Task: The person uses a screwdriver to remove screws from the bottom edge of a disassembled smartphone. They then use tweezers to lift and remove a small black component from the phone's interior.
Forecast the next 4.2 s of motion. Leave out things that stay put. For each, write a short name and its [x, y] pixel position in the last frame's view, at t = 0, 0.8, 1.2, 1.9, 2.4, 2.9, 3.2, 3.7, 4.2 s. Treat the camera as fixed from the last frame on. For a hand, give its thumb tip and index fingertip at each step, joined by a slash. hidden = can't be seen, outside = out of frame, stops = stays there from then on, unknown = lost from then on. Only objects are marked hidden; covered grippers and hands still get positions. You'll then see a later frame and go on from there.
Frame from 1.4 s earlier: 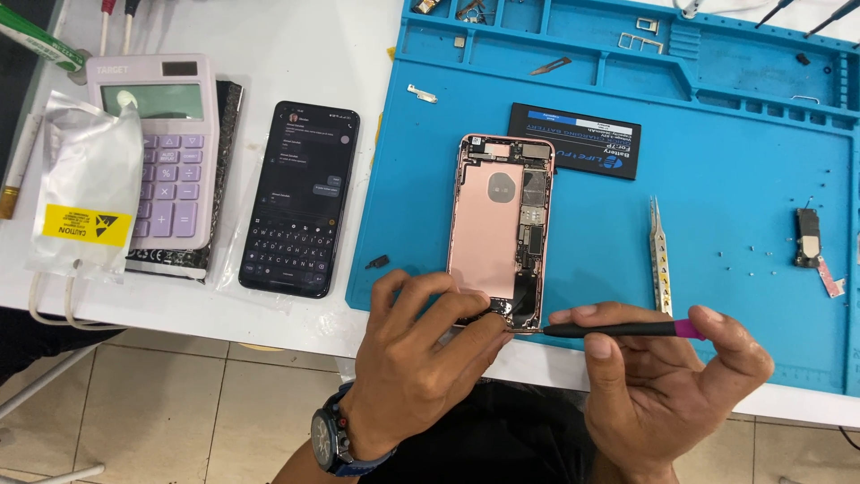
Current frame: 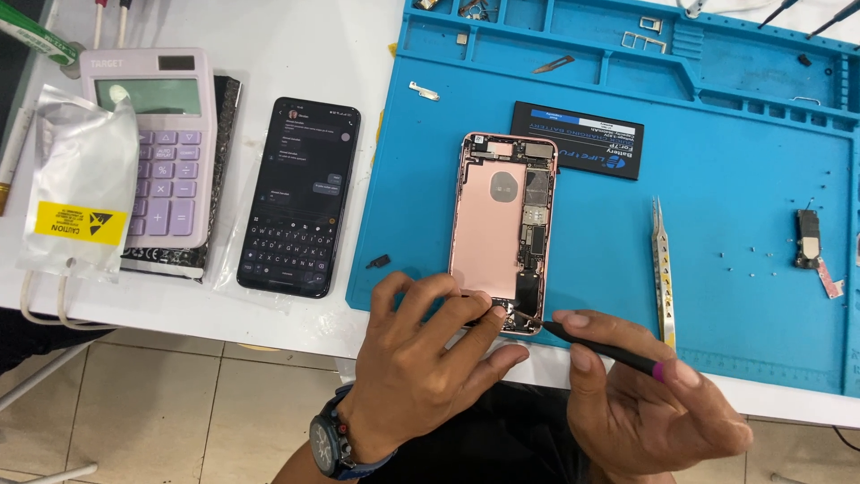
black screwdriver with pink cap: [599, 348] [570, 332] [537, 320] [537, 314] [538, 317] [651, 314] [602, 272] [627, 282] [627, 282]
opened rose-gold smartphone: [503, 233] [502, 233] [501, 235] [500, 236] [502, 238] [504, 236] [503, 250] [521, 268] [519, 270]
left hand: [533, 347]/[497, 315] [529, 343]/[494, 316] [529, 343]/[495, 317] [529, 350]/[495, 319] [532, 351]/[497, 317] [521, 342]/[499, 299] [547, 360]/[513, 319] [580, 361]/[555, 344] [559, 385]/[520, 337]
right hand: [584, 354]/[676, 381] [549, 341]/[605, 331] [517, 329]/[548, 317] [536, 325]/[559, 303] [532, 330]/[566, 306] [630, 320]/[720, 284] [588, 293]/[591, 273] [568, 349]/[584, 316] [556, 344]/[576, 313]

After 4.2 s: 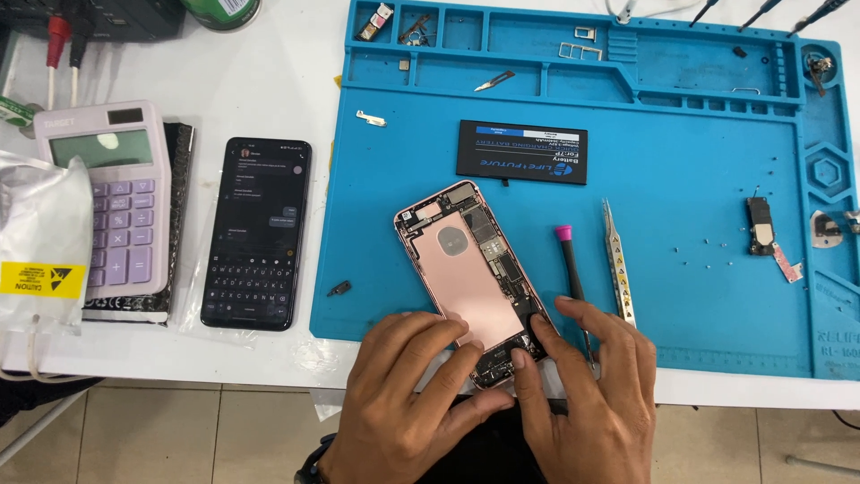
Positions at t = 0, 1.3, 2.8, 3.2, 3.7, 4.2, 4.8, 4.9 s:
black screwdriver with pink cap: [575, 286] [575, 286] [575, 286] [575, 286] [575, 286] [575, 286] [603, 275] [602, 274]
left hand: [517, 393]/[477, 349] [474, 375]/[494, 284] [544, 284]/[509, 313] [530, 266]/[535, 284] [484, 267]/[468, 276] [484, 273]/[472, 278] [476, 264]/[479, 269] [473, 257]/[478, 265]
right hand: [518, 352]/[536, 319] [536, 323]/[549, 323] [546, 355]/[555, 342] [521, 303]/[539, 327] [507, 298]/[539, 315] [508, 298]/[537, 304] [592, 272]/[617, 286] [597, 271]/[617, 285]

